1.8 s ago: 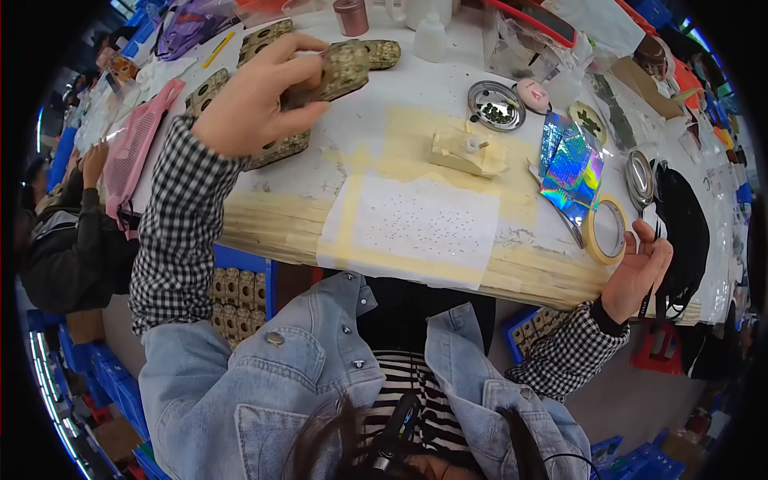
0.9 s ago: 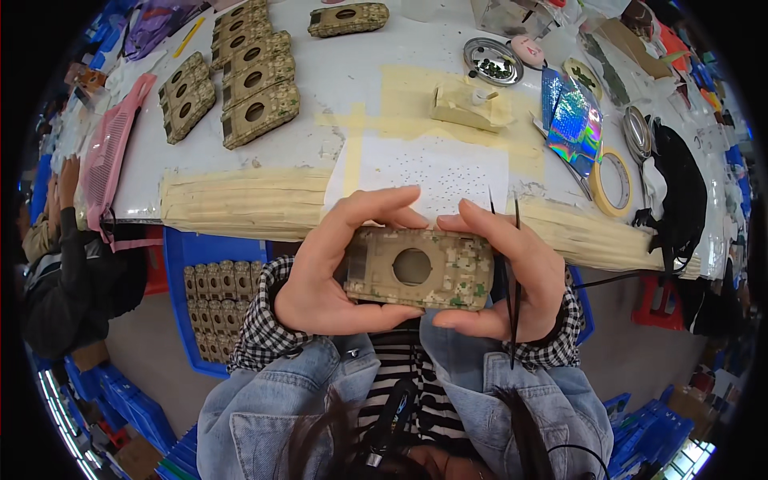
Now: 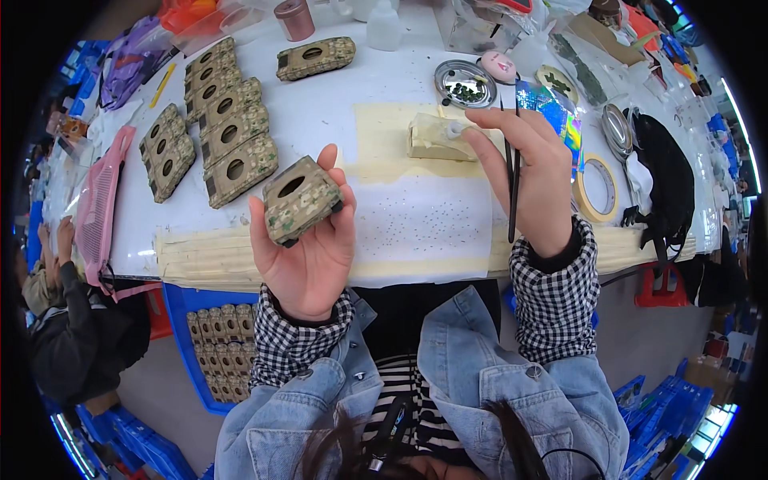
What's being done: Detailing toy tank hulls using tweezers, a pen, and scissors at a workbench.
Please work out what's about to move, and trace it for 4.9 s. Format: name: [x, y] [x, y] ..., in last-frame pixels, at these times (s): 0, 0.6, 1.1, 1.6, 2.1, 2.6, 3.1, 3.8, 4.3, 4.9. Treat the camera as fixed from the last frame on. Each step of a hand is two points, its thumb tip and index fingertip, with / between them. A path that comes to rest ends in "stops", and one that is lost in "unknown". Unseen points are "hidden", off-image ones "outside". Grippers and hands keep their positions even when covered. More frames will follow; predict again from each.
camouflage toy tank hull: [301, 200] [341, 210] [398, 229] [397, 228] [396, 226] [303, 210] [308, 210] [316, 218] stops
black tweezers: [512, 174] [572, 191] [524, 254] [518, 253] [522, 248] [510, 162] [496, 235] [482, 209] stops
thin glue applicator stick: [463, 127] [500, 123] [460, 226] [455, 225] [459, 219] [466, 125] [466, 132] stops
left hand: [245, 199]/[333, 151] [282, 201]/[353, 166] [357, 213]/[409, 181] unknown
right hand: [478, 135]/[485, 118] [536, 127]/[539, 115] [477, 221]/[468, 203] [468, 217]/[463, 204] [478, 208]/[468, 195] [481, 116]/[492, 111] [461, 238]/[471, 185] [446, 214]/[438, 207] stops

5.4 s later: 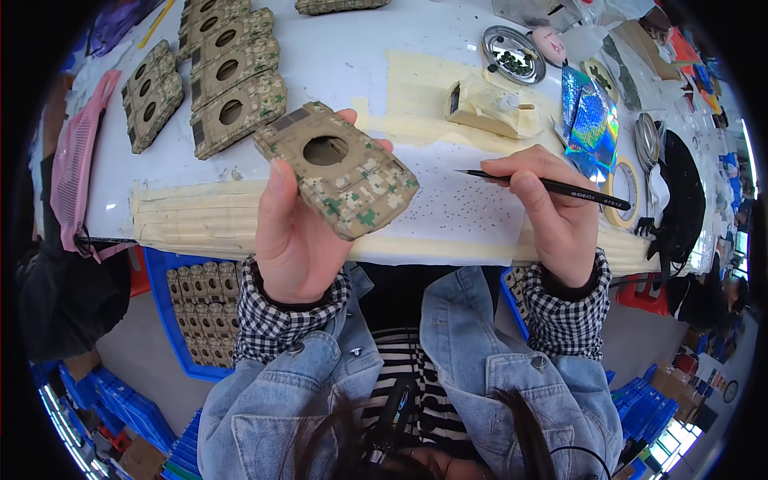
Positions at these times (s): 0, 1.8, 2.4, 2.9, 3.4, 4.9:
camouflage toy tank hull: [336, 168] hidden [386, 175] hidden hidden hidden
black tweezers: [547, 187] [555, 239] [556, 238] [556, 239] hidden hidden
right hand: [512, 178]/[496, 167] [485, 229]/[466, 198] stops

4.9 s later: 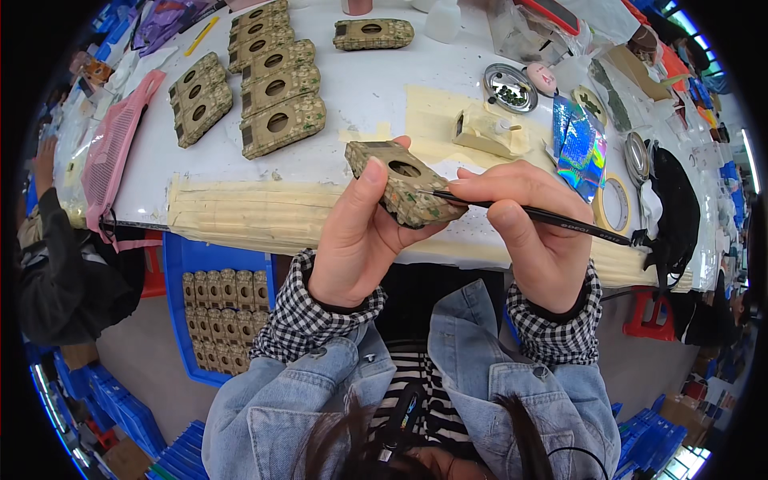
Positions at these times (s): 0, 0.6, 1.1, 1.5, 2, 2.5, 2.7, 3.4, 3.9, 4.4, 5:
camouflage toy tank hull: hidden hidden [407, 185] [406, 185] hidden hidden hidden [407, 186] [408, 185] [387, 186] [329, 183]
black tweezers: hidden [537, 214] [536, 216] [535, 218] [536, 217] [537, 217] [537, 217] [536, 217] [537, 216] [558, 207] [574, 217]

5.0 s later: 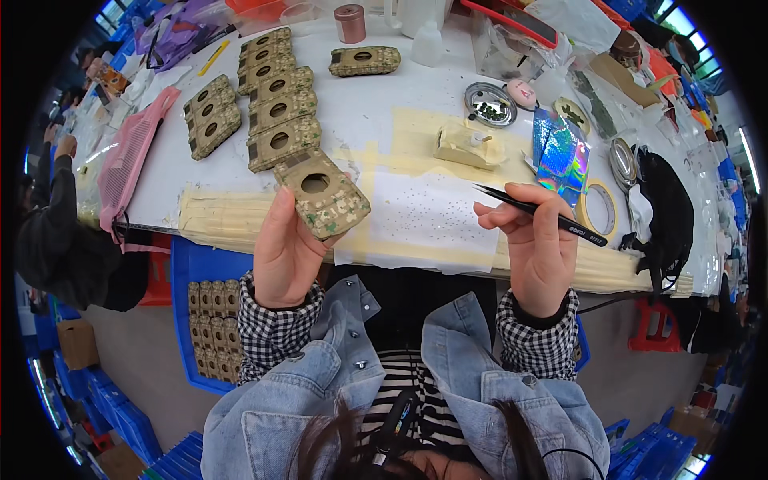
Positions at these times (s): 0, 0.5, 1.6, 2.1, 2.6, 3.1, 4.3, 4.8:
camouflage toy tank hull: [322, 193] [357, 164] [358, 168] [383, 177] [430, 201] [433, 202] [353, 198] [362, 204]
black tweezers: [542, 214] [569, 232] [527, 181] [531, 174] [526, 204] [522, 210] [542, 222] [516, 256]
thin glue applicator stick: [485, 139] [485, 139] [488, 139] [488, 137] [473, 183] [468, 186] [484, 138] [484, 138]
left hand: [275, 189]/[310, 160] [305, 157]/[362, 137] [309, 159]/[372, 141] [328, 163]/[389, 151] [374, 176]/[435, 174] [379, 179]/[437, 174] [293, 180]/[365, 157] [300, 179]/[374, 163]
right hand: [554, 204]/[511, 190] [557, 207]/[550, 212] [501, 150]/[508, 133] [507, 145]/[513, 132] [481, 183]/[480, 169] [474, 184]/[473, 174] [518, 204]/[529, 168] [485, 251]/[492, 234]

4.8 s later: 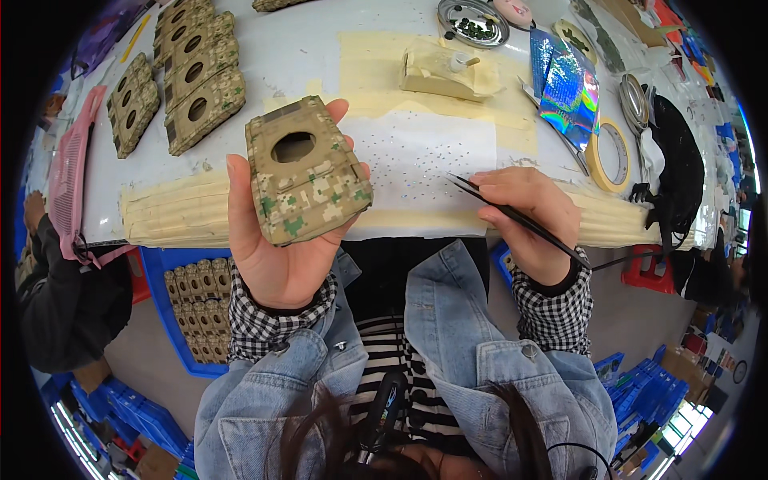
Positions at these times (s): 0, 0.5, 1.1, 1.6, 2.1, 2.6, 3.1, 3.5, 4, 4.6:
camouflage toy tank hull: [307, 169] [315, 171] [324, 174] [349, 186] [375, 217] [370, 218] [375, 227] [376, 226] [369, 231] [382, 249]
black tweezers: [520, 218] [532, 198] [530, 191] [540, 185] [540, 153] [539, 153] [564, 168] [559, 178] [562, 159] [551, 156]
left hand: [216, 159]/[318, 110] [223, 156]/[315, 104] [223, 159]/[334, 115] [246, 160]/[343, 113] [271, 162]/[404, 125] [245, 162]/[401, 123] [274, 196]/[408, 125] [273, 195]/[408, 123] [247, 193]/[402, 126] [331, 220]/[428, 169]
right hand: [479, 210]/[488, 189] [490, 190]/[494, 182] [489, 185]/[493, 177] [504, 175]/[502, 168] [527, 137]/[506, 139] [525, 136]/[504, 137] [561, 161]/[530, 145] [548, 163]/[518, 147] [559, 147]/[526, 140] [531, 162]/[505, 169]

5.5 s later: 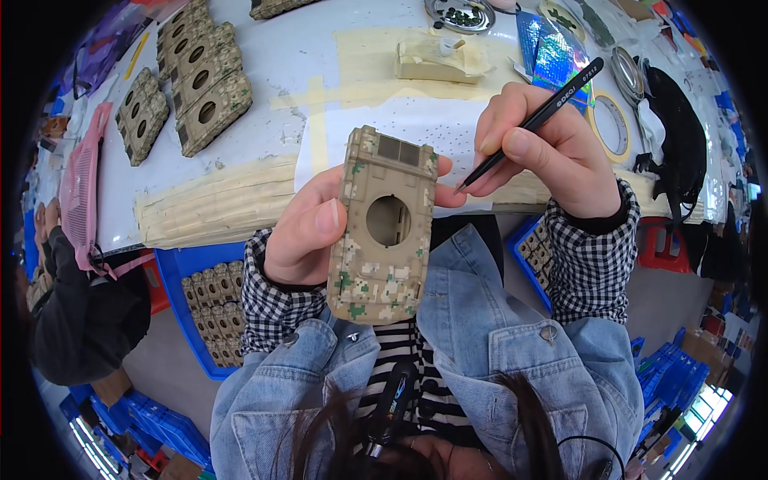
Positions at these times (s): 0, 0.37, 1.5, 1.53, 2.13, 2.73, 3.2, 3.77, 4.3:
camouflage toy tank hull: [383, 226] [381, 223] [376, 174] [377, 170] [388, 148] stops
black tweezers: [533, 122] [532, 121] [564, 99] [568, 104] [561, 168] [547, 158] [545, 157] [544, 158] [543, 166]
left hand: [328, 201]/[432, 157] [320, 195]/[429, 153] [296, 135]/[392, 103] [296, 134]/[390, 100] [303, 124]/[397, 103] [308, 123]/[397, 106] [310, 123]/[396, 106] unknown
right hand: [511, 130]/[493, 147] [510, 130]/[491, 144] [556, 88]/[511, 96] [558, 89]/[511, 97] [469, 174]/[460, 147] [445, 172]/[443, 140] [444, 173]/[442, 141] [443, 178]/[439, 141] [436, 185]/[437, 146]

